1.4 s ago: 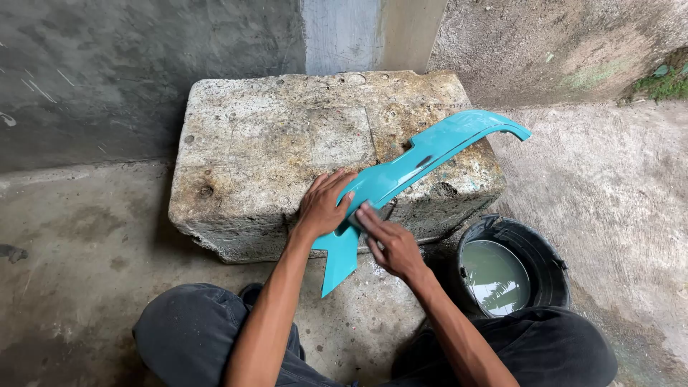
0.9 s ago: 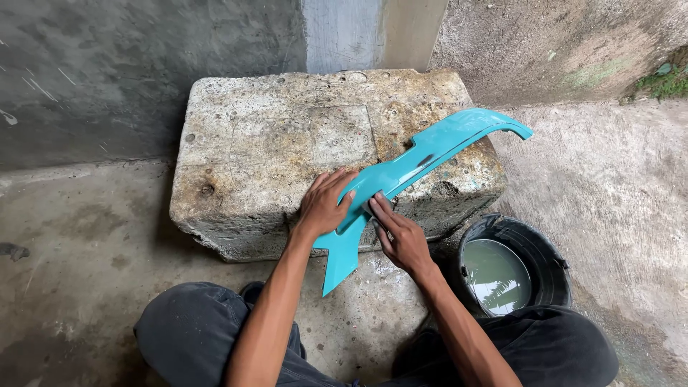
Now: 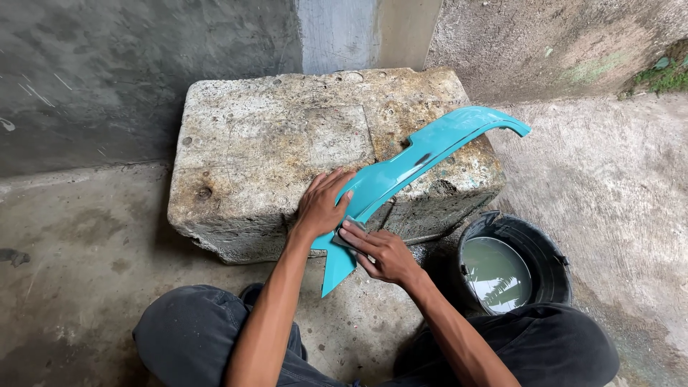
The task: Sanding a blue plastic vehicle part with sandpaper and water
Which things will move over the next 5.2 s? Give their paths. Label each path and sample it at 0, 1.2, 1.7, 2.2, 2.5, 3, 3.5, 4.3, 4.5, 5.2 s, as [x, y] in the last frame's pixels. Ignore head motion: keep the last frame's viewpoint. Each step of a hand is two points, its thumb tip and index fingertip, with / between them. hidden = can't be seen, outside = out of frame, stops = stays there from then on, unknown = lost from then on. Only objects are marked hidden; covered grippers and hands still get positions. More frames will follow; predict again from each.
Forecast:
small dark sandpaper piece: [344, 235] [347, 229] [366, 208] [372, 205] [344, 234] [361, 213] [371, 204] [346, 232] [354, 222] [378, 204]
right hand: [356, 250]/[339, 233] [362, 245]/[345, 228] [371, 226]/[362, 202] [379, 221]/[370, 196] [356, 247]/[341, 230] [369, 231]/[359, 208] [377, 220]/[369, 195] [358, 248]/[343, 229] [367, 240]/[354, 220] [383, 222]/[378, 196]

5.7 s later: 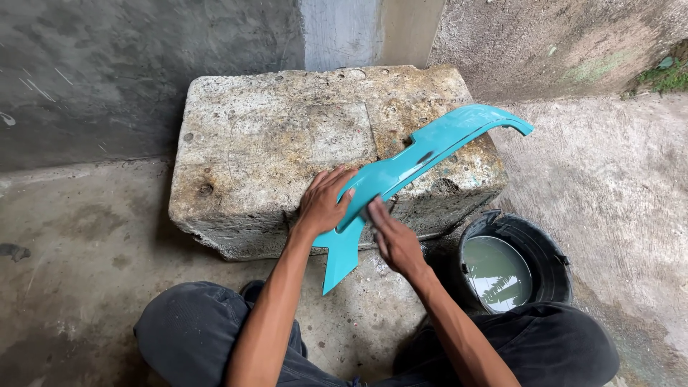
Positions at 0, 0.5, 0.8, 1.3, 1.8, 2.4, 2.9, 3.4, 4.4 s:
small dark sandpaper piece: [369, 210] [358, 221] [383, 200] [385, 200] [379, 202] [382, 201] [365, 213] [355, 223] [373, 205]
right hand: [374, 230]/[367, 204] [369, 239]/[359, 217] [385, 220]/[385, 193] [389, 217]/[388, 192] [386, 219]/[380, 195] [387, 219]/[383, 195] [376, 232]/[365, 212] [366, 241]/[355, 220] [379, 225]/[373, 201]

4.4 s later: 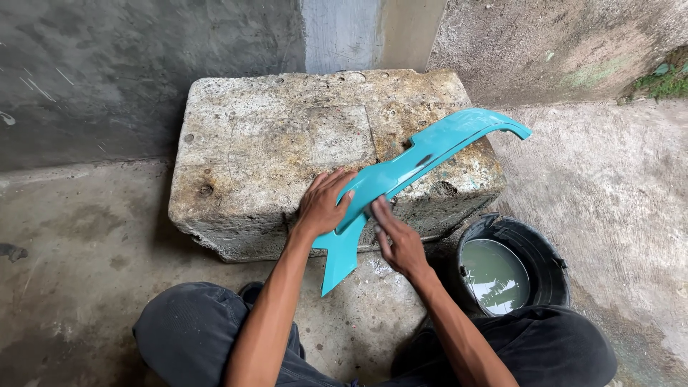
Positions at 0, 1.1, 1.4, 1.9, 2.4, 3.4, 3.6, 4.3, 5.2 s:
small dark sandpaper piece: [372, 207] [384, 196] [375, 205] [380, 198] [377, 202] [347, 225] [369, 204] [378, 195] [349, 222]
right hand: [378, 227]/[372, 203] [386, 214]/[387, 188] [371, 221]/[378, 196] [371, 213]/[385, 192] [367, 217]/[380, 196] [342, 243]/[352, 219] [361, 220]/[372, 197] [371, 211]/[382, 191] [344, 240]/[354, 217]

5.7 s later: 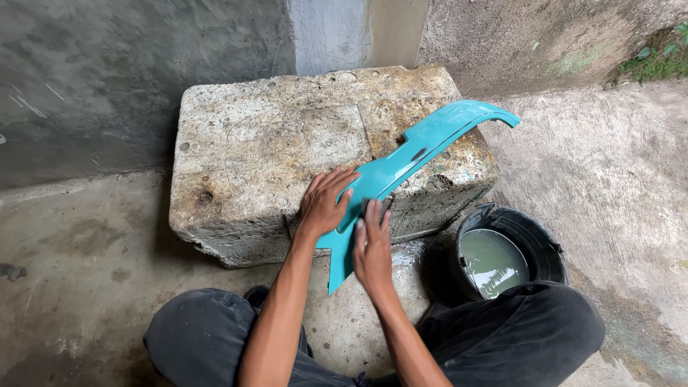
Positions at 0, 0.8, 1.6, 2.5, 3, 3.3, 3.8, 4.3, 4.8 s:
small dark sandpaper piece: [367, 205] [351, 223] [369, 200] [359, 214] [366, 204] [367, 202] [356, 217] [356, 216] [375, 200]
right hand: [359, 224]/[369, 201] [347, 241]/[353, 219] [364, 217]/[372, 195] [355, 232]/[363, 208] [361, 223]/[370, 201] [363, 220]/[372, 198] [351, 237]/[358, 214] [351, 235]/[360, 212] [368, 215]/[380, 196]

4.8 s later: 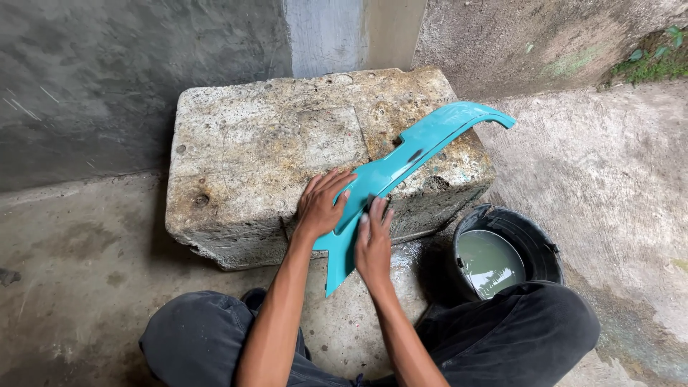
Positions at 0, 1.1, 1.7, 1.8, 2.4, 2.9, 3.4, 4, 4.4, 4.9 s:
small dark sandpaper piece: [372, 201] [375, 195] [379, 191] [369, 205] [369, 207] [376, 193] [374, 197] [379, 193] [360, 218] [371, 204]
right hand: [365, 216]/[376, 197] [367, 211]/[378, 191] [369, 207]/[382, 186] [363, 220]/[372, 200] [364, 221]/[372, 200] [367, 208]/[377, 188] [367, 212]/[376, 192] [372, 207]/[381, 187] [355, 234]/[363, 213] [366, 221]/[373, 200]

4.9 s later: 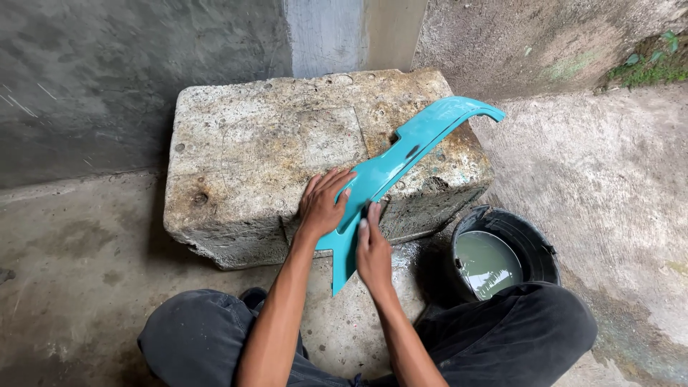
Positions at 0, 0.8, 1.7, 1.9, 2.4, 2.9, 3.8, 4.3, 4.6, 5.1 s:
small dark sandpaper piece: [370, 205] [368, 206] [385, 185] [366, 208] [367, 206] [375, 196] [366, 209] [360, 216] [383, 184] [367, 205]
right hand: [365, 222]/[372, 201] [363, 223]/[369, 202] [380, 198]/[388, 179] [361, 225]/[368, 202] [362, 224]/[370, 203] [369, 212]/[377, 192] [362, 225]/[368, 204] [356, 235]/[362, 212] [378, 198]/[386, 180] [364, 224]/[371, 202]

